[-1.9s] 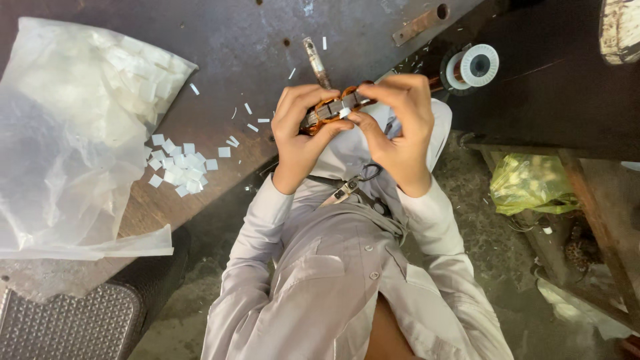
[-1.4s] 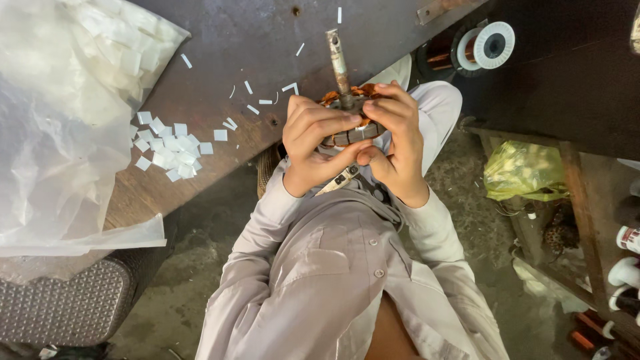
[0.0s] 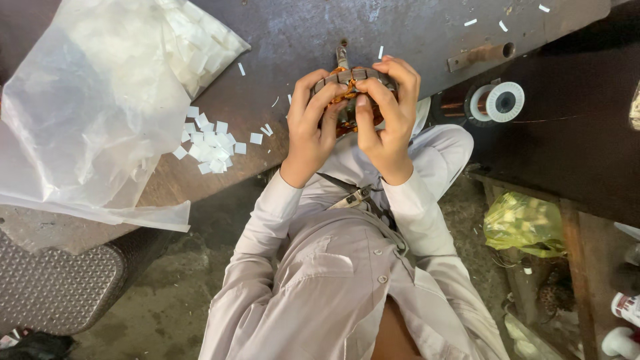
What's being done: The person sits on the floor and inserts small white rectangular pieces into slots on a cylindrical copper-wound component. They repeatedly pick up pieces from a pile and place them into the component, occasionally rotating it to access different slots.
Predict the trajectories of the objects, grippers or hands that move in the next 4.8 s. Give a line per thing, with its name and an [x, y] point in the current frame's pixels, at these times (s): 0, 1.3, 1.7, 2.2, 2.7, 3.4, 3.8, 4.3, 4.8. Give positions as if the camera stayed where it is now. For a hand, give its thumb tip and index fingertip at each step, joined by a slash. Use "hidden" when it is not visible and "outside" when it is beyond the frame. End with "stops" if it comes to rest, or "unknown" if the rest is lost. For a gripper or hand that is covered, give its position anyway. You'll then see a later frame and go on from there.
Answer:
copper-wound stator with metal shaft: [348, 96] [339, 109] [353, 106] [364, 107] [368, 114] [364, 117] [364, 123] stops
small white insulation piece: hidden [359, 93] [372, 86] [377, 113] [379, 118] [376, 117] [382, 129] stops
left hand: [338, 100]/[340, 85] [346, 108]/[342, 86] [355, 107]/[352, 84] [359, 121]/[361, 112] [364, 128]/[368, 122] [370, 136]/[367, 97] [373, 135]/[372, 105] [376, 133]/[372, 106] [378, 133]/[376, 107]
right hand: [363, 96]/[363, 82] [366, 94]/[364, 87] [384, 90]/[384, 84] [388, 118]/[386, 118] [386, 126]/[384, 125] [388, 136]/[380, 119] [399, 136]/[390, 132] [389, 139]/[386, 132] [396, 137]/[389, 134]

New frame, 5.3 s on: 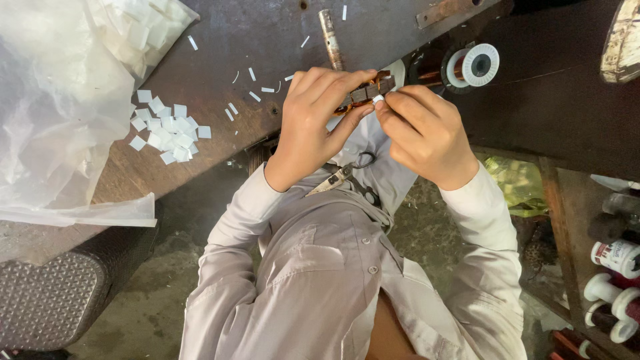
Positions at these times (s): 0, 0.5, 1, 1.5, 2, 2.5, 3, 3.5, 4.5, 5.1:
copper-wound stator with metal shaft: [349, 96] [353, 93] [358, 98] [360, 99] [360, 99] [364, 103] [364, 102] [365, 101] [353, 90] [351, 85]
small white insulation piece: [378, 99] [379, 96] [377, 107] [376, 113] [376, 109] [390, 102] [379, 107] [380, 118] [372, 101] [369, 97]
left hand: [371, 107]/[369, 74] [367, 108]/[375, 72] [370, 110]/[383, 79] [369, 121]/[376, 90] [375, 119]/[372, 91] [376, 120]/[377, 91] [380, 122]/[377, 96] [378, 124]/[375, 104] [358, 101]/[331, 69] [362, 104]/[342, 89]
right hand: [384, 109]/[383, 106] [380, 112]/[381, 103] [389, 117]/[384, 108] [390, 120]/[382, 113] [376, 115]/[384, 117] [395, 107]/[402, 98] [386, 109]/[391, 108] [394, 121]/[389, 120] [378, 102]/[386, 103] [380, 98]/[381, 100]

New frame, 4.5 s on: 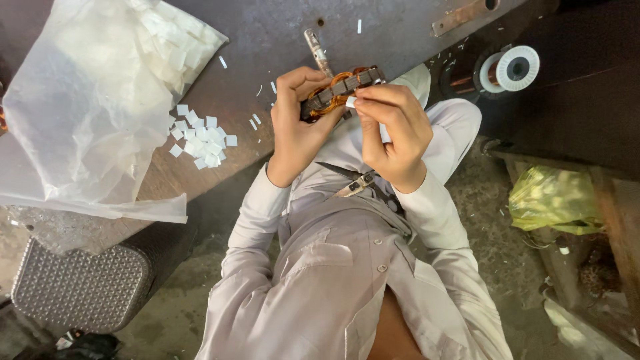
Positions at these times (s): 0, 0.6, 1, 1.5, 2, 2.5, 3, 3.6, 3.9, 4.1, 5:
copper-wound stator with metal shaft: [340, 93] [336, 89] [336, 93] [338, 92] [342, 94] [345, 96] [346, 96] [349, 99] [344, 90] [321, 82] [316, 64]
small white insulation piece: [351, 102] [350, 98] [345, 105] [357, 103] [354, 105] [364, 109] [361, 110] [363, 114] [377, 106] [367, 91] [312, 113]
left hand: [346, 103]/[318, 75] [350, 105]/[326, 92] [346, 113]/[329, 107] [349, 108]/[317, 112] [351, 111]/[323, 111] [356, 112]/[326, 112] [357, 116]/[334, 109] [358, 115]/[333, 113] [348, 108]/[320, 105] [327, 88]/[293, 64] [318, 81]/[297, 62]
right hand: [357, 102]/[362, 103] [361, 99]/[360, 101] [356, 106]/[356, 107] [364, 105]/[368, 103] [367, 106]/[365, 106] [365, 105]/[374, 107] [373, 109]/[372, 109] [372, 111]/[374, 114] [382, 111]/[392, 105] [369, 97]/[373, 83] [318, 113]/[316, 62]

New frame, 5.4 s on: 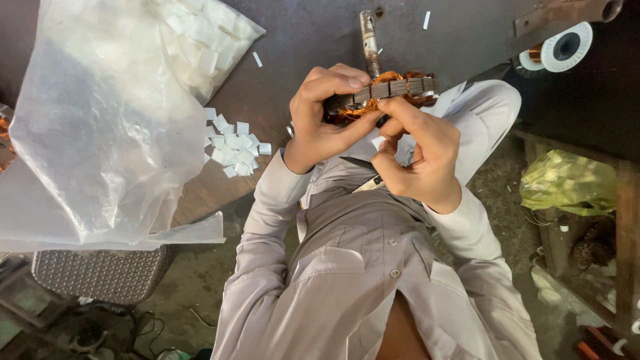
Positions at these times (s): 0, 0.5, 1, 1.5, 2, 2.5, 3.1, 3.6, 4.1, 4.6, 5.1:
copper-wound stator with metal shaft: [381, 96] [392, 107] [396, 115] [397, 116] [391, 117] [389, 116] [387, 120] [384, 121] [383, 123] [383, 123] [377, 131]
small white insulation piece: [379, 143] [431, 133] [399, 132] [401, 128] [407, 127] [408, 128] [406, 129] [404, 131] [405, 129] [403, 127] [389, 140]
left hand: [380, 112]/[352, 82] [386, 127]/[372, 120] [392, 135]/[376, 131] [400, 138]/[386, 136] [398, 134]/[378, 132] [395, 136]/[377, 135] [392, 142]/[398, 105] [391, 140]/[394, 108] [396, 138]/[392, 110] [394, 135]/[397, 107] [396, 154]/[386, 117]
right hand: [387, 144]/[385, 101] [432, 136]/[445, 126] [414, 136]/[405, 135] [409, 134]/[406, 137] [415, 138]/[411, 136] [422, 142]/[415, 141] [414, 140]/[413, 140] [409, 136]/[410, 146] [410, 144]/[409, 139] [430, 141]/[413, 136] [403, 130]/[422, 116]

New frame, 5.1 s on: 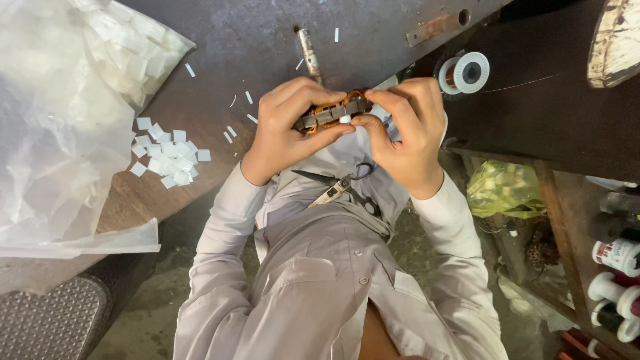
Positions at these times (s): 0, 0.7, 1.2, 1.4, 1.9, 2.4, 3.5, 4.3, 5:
copper-wound stator with metal shaft: [333, 111] [334, 122] [337, 123] [343, 132] [338, 125] [347, 117] [329, 102] [328, 104] [323, 107]
small white insulation piece: [345, 119] [342, 140] [347, 148] [354, 138] hidden hidden hidden hidden hidden
left hand: [352, 133]/[339, 95] [354, 145]/[334, 121] [354, 158]/[342, 131] [358, 156]/[345, 118] [331, 127]/[332, 115] [323, 116]/[329, 105] [292, 83]/[293, 73] [295, 111]/[294, 95] [292, 119]/[289, 116]
right hand: [357, 111]/[372, 93] [345, 164]/[353, 111] [341, 178]/[358, 121] [346, 170]/[362, 108] [354, 100]/[345, 80] [345, 83]/[341, 69] [318, 95]/[321, 90] [324, 100]/[314, 89] [315, 109]/[310, 110]

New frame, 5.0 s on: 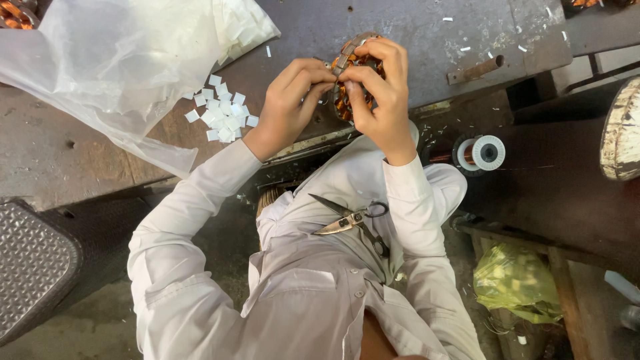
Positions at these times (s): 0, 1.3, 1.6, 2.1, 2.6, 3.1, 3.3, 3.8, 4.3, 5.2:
copper-wound stator with metal shaft: [358, 78] [346, 76] [345, 74] [339, 72] [344, 65] [343, 68] [347, 69] [346, 68] [356, 67] [354, 77]
left hand: [327, 86]/[327, 77] [324, 84]/[322, 71] [328, 89]/[321, 73] [327, 76]/[321, 57] [331, 60]/[325, 45] [332, 64]/[327, 46] [335, 64]/[329, 50] [336, 66]/[330, 52] [350, 80]/[334, 37] [350, 72]/[339, 49]
right hand: [350, 82]/[347, 77] [331, 91]/[335, 71] [325, 98]/[328, 71] [331, 84]/[348, 51] [344, 60]/[349, 37] [344, 67]/[348, 41] [350, 71]/[355, 45] [346, 72]/[350, 50] [343, 75]/[351, 53] [357, 62]/[361, 53]

